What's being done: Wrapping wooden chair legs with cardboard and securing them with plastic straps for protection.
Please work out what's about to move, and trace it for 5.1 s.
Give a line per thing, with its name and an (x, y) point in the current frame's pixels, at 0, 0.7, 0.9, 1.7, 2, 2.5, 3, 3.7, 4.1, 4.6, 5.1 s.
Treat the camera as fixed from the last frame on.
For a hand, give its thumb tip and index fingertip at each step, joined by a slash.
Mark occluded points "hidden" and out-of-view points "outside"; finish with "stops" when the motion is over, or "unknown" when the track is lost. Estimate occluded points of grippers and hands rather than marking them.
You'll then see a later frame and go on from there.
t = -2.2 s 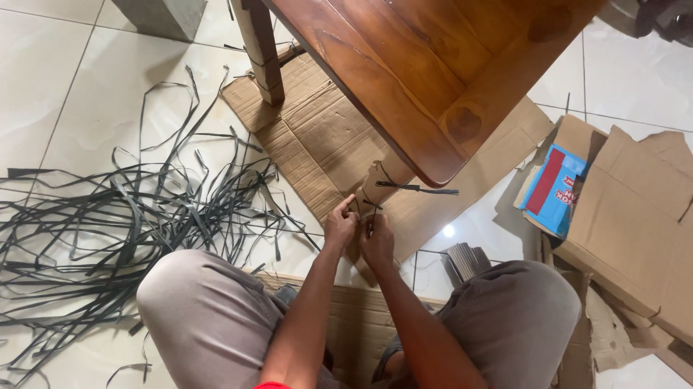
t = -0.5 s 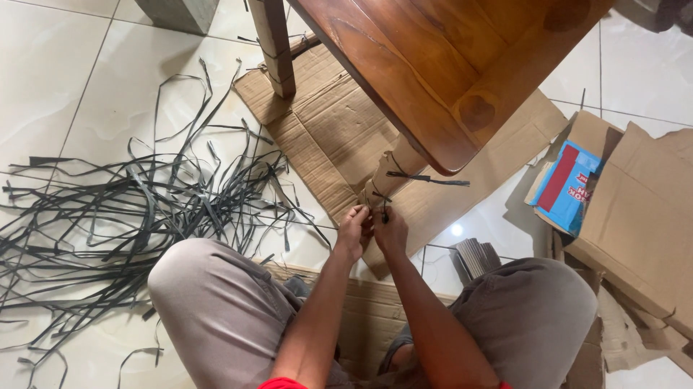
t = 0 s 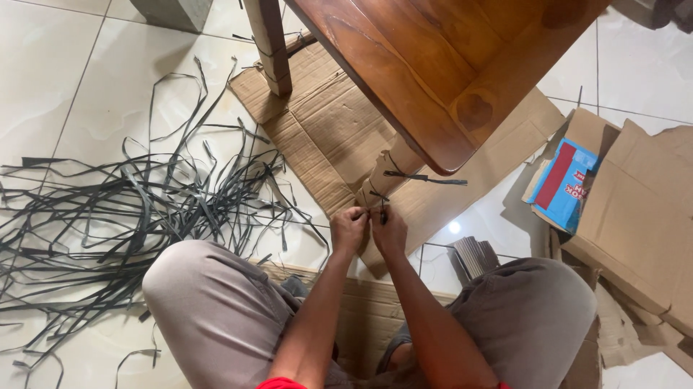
left hand: (366, 216)/(368, 211) (358, 203)/(357, 202) (359, 197)/(359, 195) (359, 209)/(361, 206) (365, 216)/(363, 208) (368, 205)/(367, 201) (371, 211)/(371, 211) (370, 216)/(372, 214) (364, 217)/(370, 210) (361, 209)/(365, 204) (367, 205)/(368, 204)

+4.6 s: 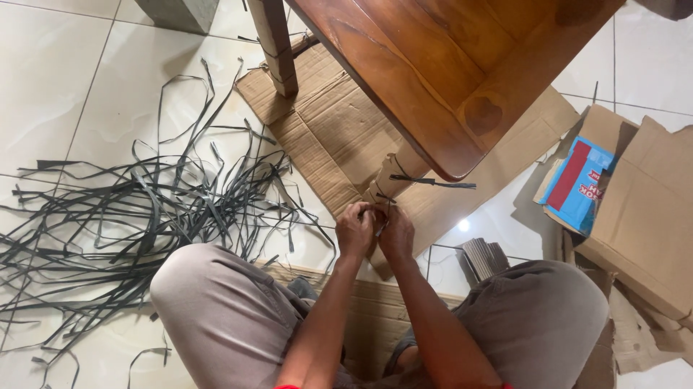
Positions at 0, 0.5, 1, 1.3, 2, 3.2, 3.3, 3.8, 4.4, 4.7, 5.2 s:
wooden chair: (449, 56) (449, 56) (449, 56) (449, 56) (449, 56) (449, 56) (449, 56) (449, 56) (449, 56) outside outside
short black plastic strap: (376, 216) (377, 215) (379, 215) (379, 214) (376, 215) (380, 212) (380, 212) (384, 213) (390, 227) hidden hidden
left hand: (367, 213)/(370, 208) (373, 208)/(374, 208) (373, 208)/(375, 208) (372, 208)/(374, 208) (372, 212)/(373, 208) (367, 200)/(369, 197) (367, 200)/(369, 198) (365, 192)/(367, 191) (374, 115)/(341, 90) (482, 162)/(380, 96) (446, 135)/(390, 75)
right hand: (378, 217)/(376, 210) (377, 216)/(378, 212) (381, 214)/(384, 212) (381, 218)/(378, 211) (377, 216)/(377, 210) (384, 227)/(388, 222) (381, 230)/(385, 224) (400, 220)/(401, 222) (563, 90)/(537, 95) (564, 49)/(526, 76) (540, 36)/(522, 38)

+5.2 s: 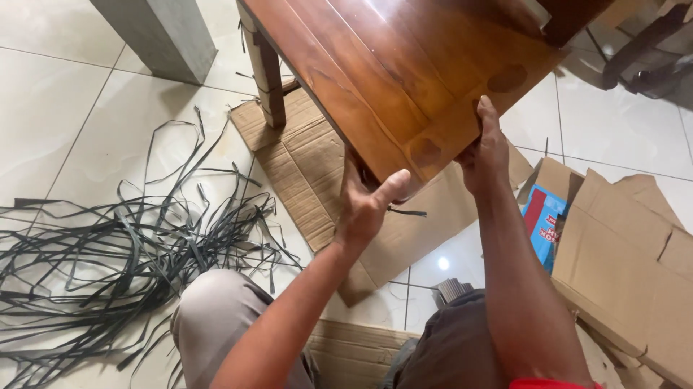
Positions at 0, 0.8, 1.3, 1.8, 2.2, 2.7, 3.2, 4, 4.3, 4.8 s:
wooden chair: (395, 65) (411, 56) (416, 64) (416, 68) (401, 60) (400, 68) (407, 79) (405, 88) stops
left hand: (411, 177)/(367, 128) (357, 145)/(341, 116) (313, 136)/(300, 118) (340, 179)/(325, 168) (300, 123)/(279, 121) (267, 108)/(254, 107) (304, 137)/(265, 128) (402, 262)/(400, 257) (384, 264)/(382, 260) (323, 276)/(322, 274)
right hand: (482, 104)/(471, 103) (460, 106)/(443, 122) (466, 133)/(442, 170) (587, 126)/(548, 121) (546, 123)/(513, 123) (524, 145)/(506, 146) (517, 195)/(513, 180) (422, 263)/(420, 264) (398, 271)/(397, 266) (330, 283)/(329, 280)

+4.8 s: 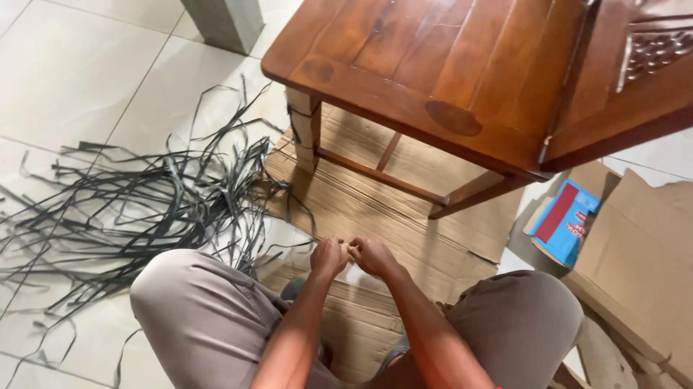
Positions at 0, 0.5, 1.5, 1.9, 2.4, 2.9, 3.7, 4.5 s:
black plastic strap: hidden hidden (246, 220) (268, 228) (285, 226) (275, 227) (278, 230) (339, 213)
left hand: (345, 246)/(343, 244) (295, 255)/(289, 248) (250, 229)/(252, 225) (266, 217)/(261, 216) (281, 214)/(277, 213) (257, 208)/(256, 208) (252, 203)/(259, 208) (335, 196)/(339, 198)
right hand: (351, 251)/(350, 249) (307, 260)/(309, 257) (307, 263)/(309, 259) (303, 245)/(304, 243) (289, 234)/(294, 235) (292, 242)/(296, 231) (289, 235)/(295, 242) (339, 242)/(340, 246)

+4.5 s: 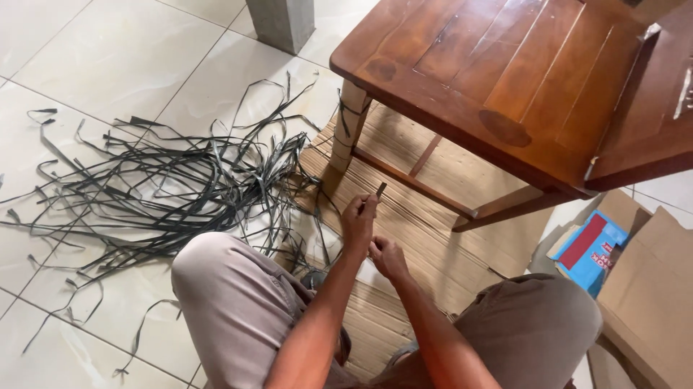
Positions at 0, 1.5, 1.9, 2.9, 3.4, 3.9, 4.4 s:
black plastic strap: (374, 216) (510, 273) (500, 287) (512, 288) (509, 283) (501, 288) (506, 290)
left hand: (376, 198)/(379, 200) (519, 271)/(519, 271) (499, 287)/(495, 285) (519, 286)/(516, 283) (508, 283)/(504, 281) (502, 283)/(495, 282) (508, 288)/(502, 285)
right hand: (368, 245)/(368, 249) (489, 299)/(482, 296) (491, 305)/(486, 304) (497, 298)/(495, 299) (509, 295)/(501, 303) stops

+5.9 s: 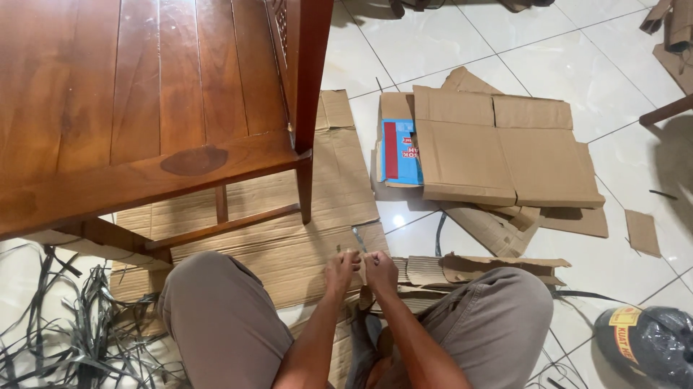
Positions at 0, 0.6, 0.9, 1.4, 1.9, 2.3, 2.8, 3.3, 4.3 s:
black plastic strap: (363, 249) (352, 254) (339, 254) (304, 265) (253, 310) (231, 330) (213, 342) (235, 321) (362, 263)
left hand: (356, 251)/(358, 255) (358, 249)/(357, 253) (338, 243)/(341, 250) (286, 252)/(295, 250) (228, 296)/(236, 292) (255, 348)/(242, 331) outside (198, 343)/(189, 332) (358, 258)/(358, 254)
right hand: (365, 258)/(366, 260) (356, 261)/(358, 266) (347, 261)/(350, 266) (310, 273)/(317, 280) (262, 311)/(269, 314) (234, 330)/(242, 331) (219, 343)/(228, 341) (240, 323)/(247, 323) (364, 267)/(365, 272)

